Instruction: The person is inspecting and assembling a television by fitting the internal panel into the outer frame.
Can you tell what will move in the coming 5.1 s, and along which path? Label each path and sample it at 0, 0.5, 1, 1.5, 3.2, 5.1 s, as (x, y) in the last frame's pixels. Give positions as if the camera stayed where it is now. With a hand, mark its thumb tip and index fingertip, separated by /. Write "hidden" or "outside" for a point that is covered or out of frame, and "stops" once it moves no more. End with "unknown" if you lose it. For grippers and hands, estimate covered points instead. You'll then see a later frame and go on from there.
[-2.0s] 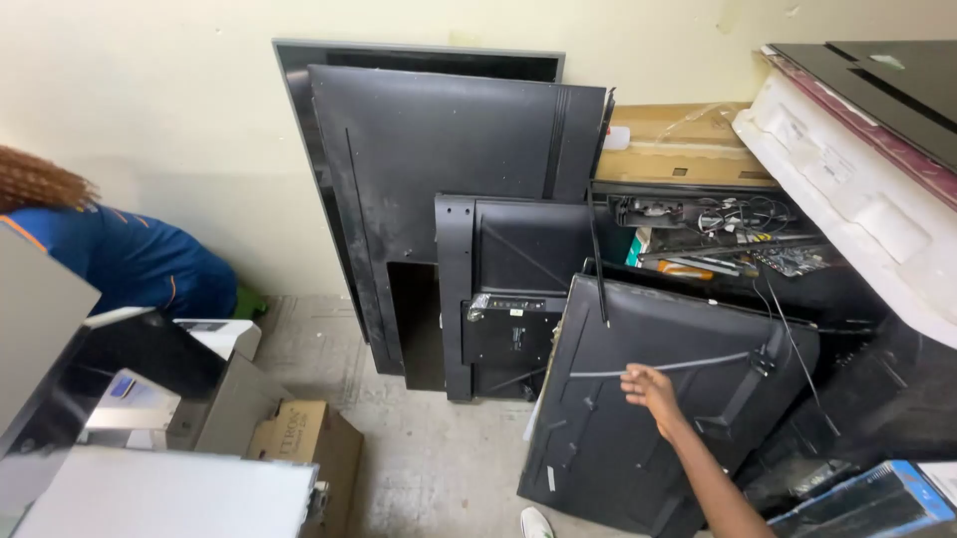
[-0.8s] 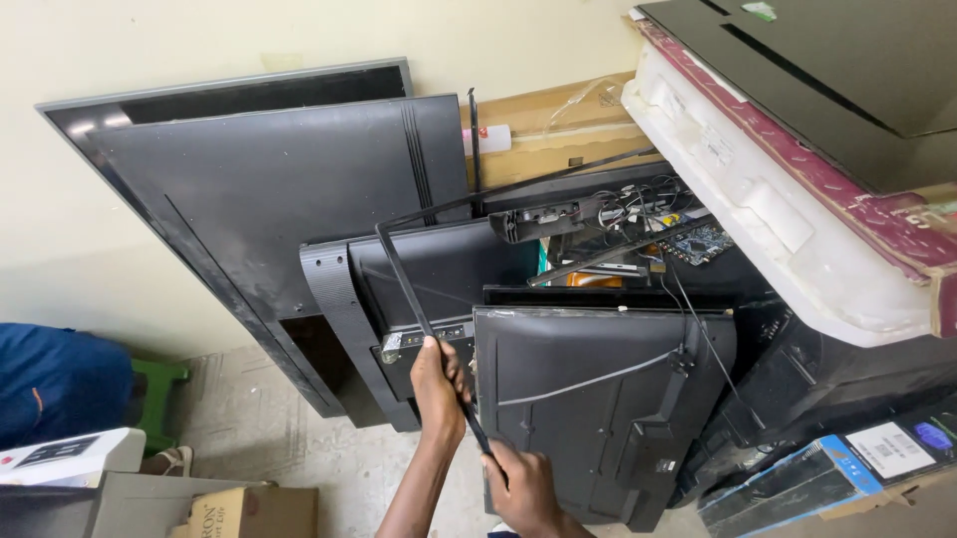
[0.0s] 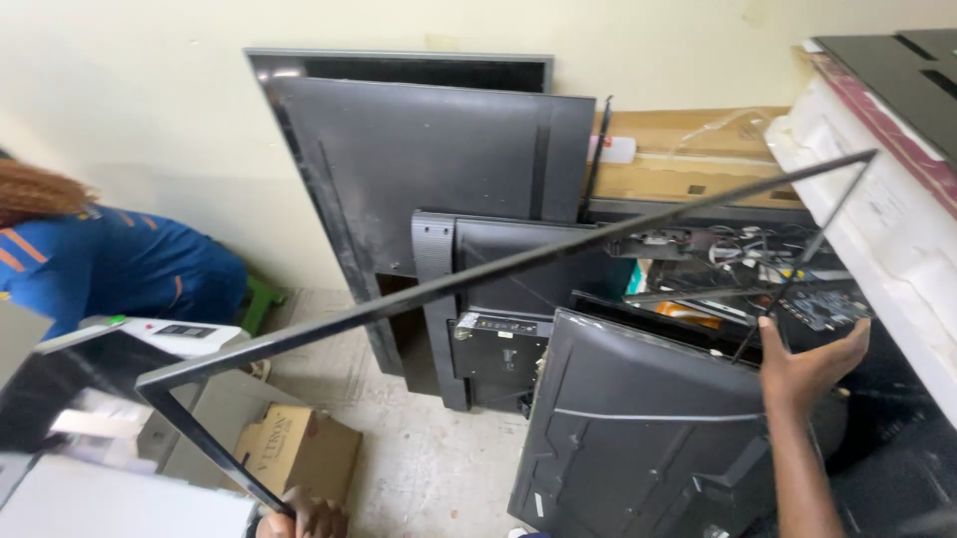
thin black TV bezel frame: (553, 251) (250, 371) outside outside outside outside
left hand: (290, 524)/(307, 534) outside outside outside outside outside
right hand: (767, 318)/(858, 315) (505, 333)/(501, 325) (313, 472)/(309, 463) (198, 516)/(212, 497) (184, 487)/(184, 469) unknown

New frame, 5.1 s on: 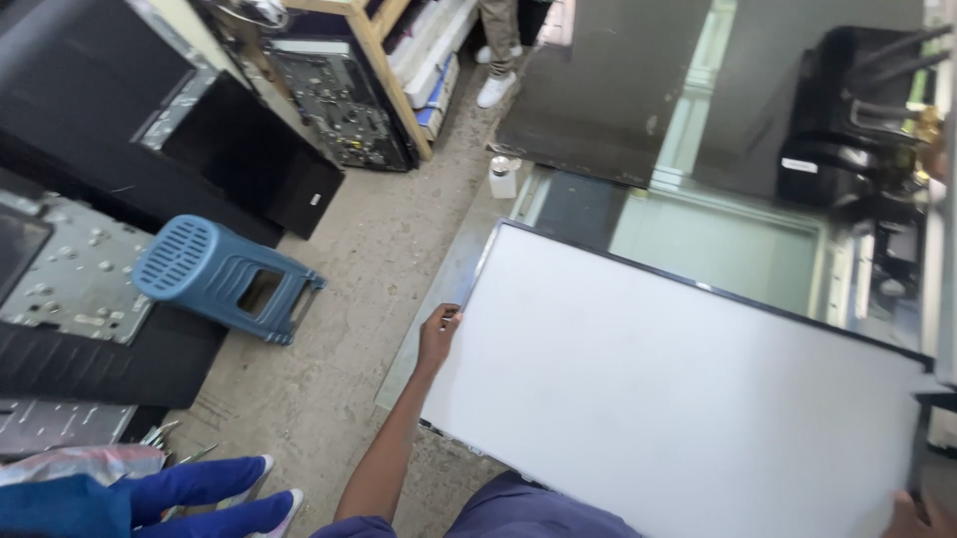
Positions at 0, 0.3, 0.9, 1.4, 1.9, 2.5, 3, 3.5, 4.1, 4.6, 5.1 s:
thin black TV bezel frame: (703, 285) (703, 279) (706, 273) (700, 276) (699, 280) (654, 275) (634, 257) stops
left hand: (460, 315)/(459, 309) (465, 310)/(466, 306) (469, 306)/(470, 301) (467, 309)/(468, 304) (462, 316)/(463, 311) (483, 253)/(482, 251) (496, 222)/(499, 229) (497, 215)/(498, 216) (500, 216)/(502, 218) (495, 223)/(499, 230) (494, 217)/(501, 226)

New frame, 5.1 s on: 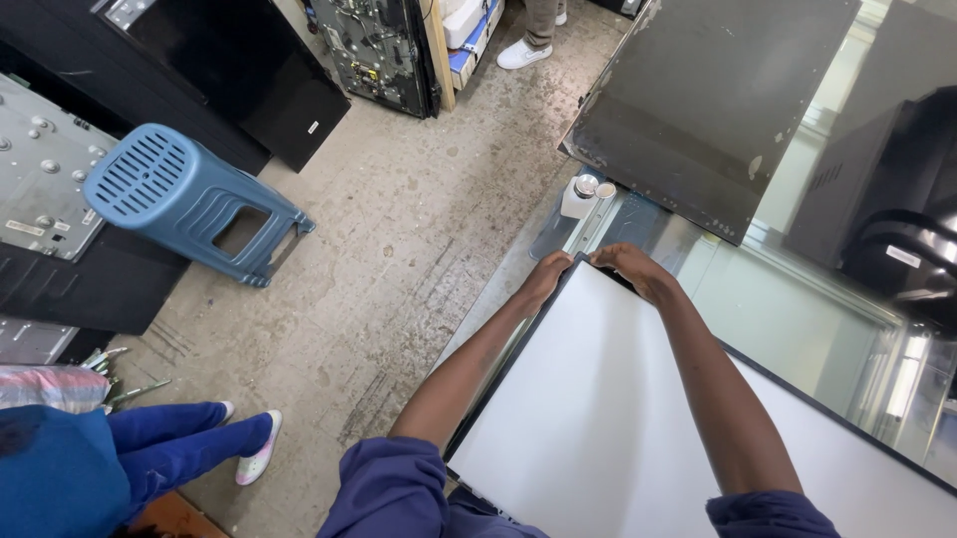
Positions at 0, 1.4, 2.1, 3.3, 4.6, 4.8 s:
thin black TV bezel frame: (742, 357) (737, 360) (736, 358) (776, 374) (767, 386) (768, 379)
left hand: (573, 258)/(577, 269) (510, 355)/(515, 366) (485, 393)/(490, 403) (748, 347)/(744, 337) (773, 380)/(761, 382) (765, 369)/(750, 370)
right hand: (592, 258)/(586, 262) (586, 258)/(584, 258) (663, 294)/(652, 303) (823, 393)/(817, 394) (784, 391)/(774, 392) (834, 402)/(817, 395)

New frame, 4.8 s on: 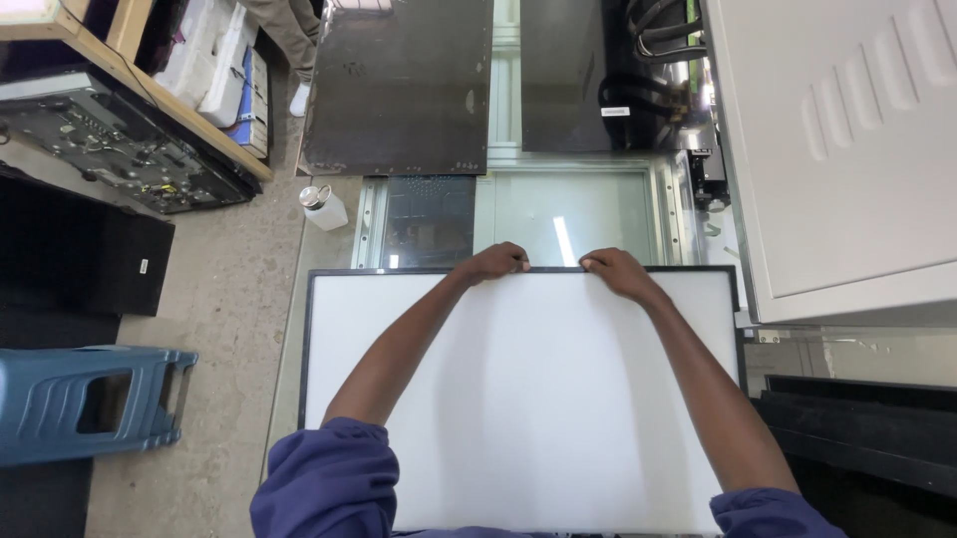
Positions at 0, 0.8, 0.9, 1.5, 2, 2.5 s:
thin black TV bezel frame: (538, 269) (505, 265) (500, 267) (504, 264) (498, 265) (493, 265)
left hand: (534, 263)/(529, 269) (618, 270)/(617, 261) (630, 272)/(630, 261) (634, 269)/(637, 259) (635, 263)/(632, 263) (632, 264)/(628, 266)
right hand: (582, 259)/(577, 260) (659, 277)/(671, 253) (686, 294)/(708, 273) (704, 299)/(710, 293) (697, 264)/(712, 268) (692, 270)/(705, 253)

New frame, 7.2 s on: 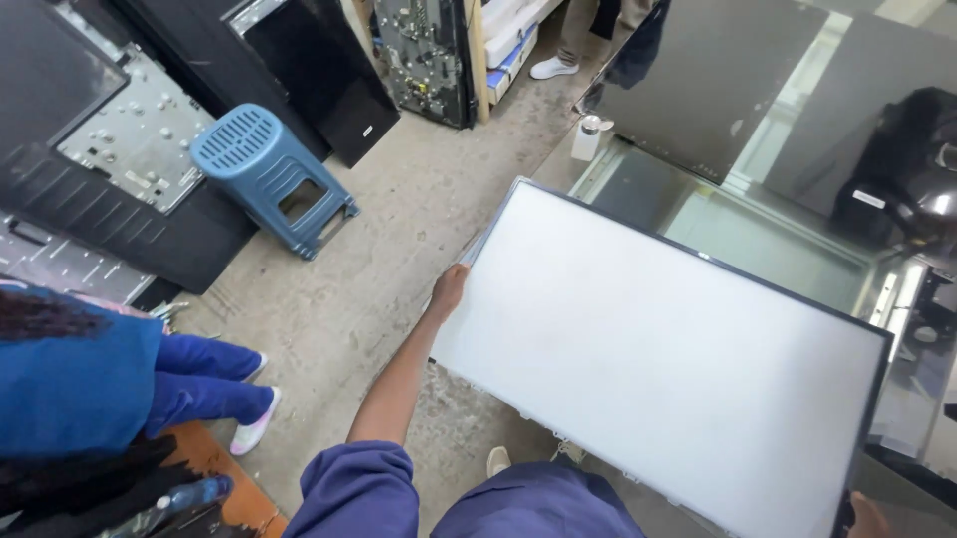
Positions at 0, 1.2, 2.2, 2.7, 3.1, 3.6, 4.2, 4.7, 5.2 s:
thin black TV bezel frame: (703, 256) (720, 193) (717, 276) (717, 268) (692, 274) (712, 274) (708, 266) (696, 265) (688, 268)
white TV display panel: (652, 365) (686, 319) (670, 368) (710, 340) stops
left hand: (466, 265)/(470, 273) (416, 243)/(431, 254) (470, 268)/(469, 284) (663, 237)/(656, 234) (657, 247)/(647, 251) (621, 221)/(604, 229) (613, 218)/(595, 231) (619, 217)/(594, 229) (764, 296)/(752, 295)
right hand: (864, 480)/(853, 483) (921, 416)/(911, 452) (895, 459)/(921, 461) (726, 259)/(720, 262) (690, 271)/(683, 277) (731, 267)/(726, 283) (777, 283)/(773, 299) (829, 309)/(834, 340) (829, 308)/(823, 321)

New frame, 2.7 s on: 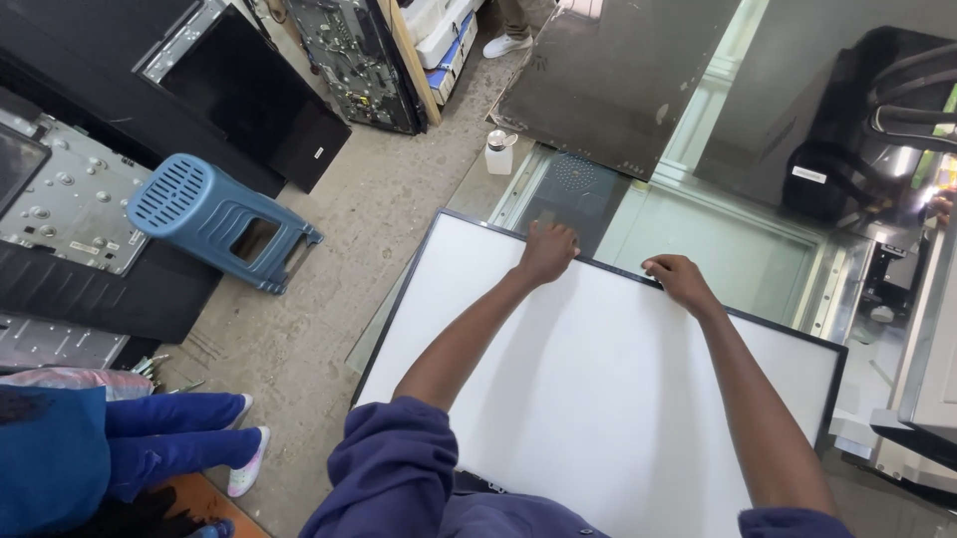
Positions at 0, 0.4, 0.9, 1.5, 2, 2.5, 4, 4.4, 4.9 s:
thin black TV bezel frame: (636, 276) (626, 276) (637, 280) (629, 275) (617, 274) (612, 276) (605, 282) (602, 275) (593, 266)
left hand: (576, 251)/(572, 247) (583, 255)/(576, 259) (540, 235)/(528, 243) (530, 234)/(515, 249) (532, 234)/(512, 248) (692, 297)/(682, 295) (755, 320)/(728, 324) (751, 304)/(725, 308) (753, 306)/(729, 307)
right hand: (643, 266)/(642, 267) (625, 272)/(621, 278) (650, 274)/(651, 289) (693, 288)/(696, 302) (756, 305)/(768, 336) (755, 306)/(752, 318) (807, 335)/(812, 340) (816, 352)/(794, 377) (816, 350)/(795, 374)

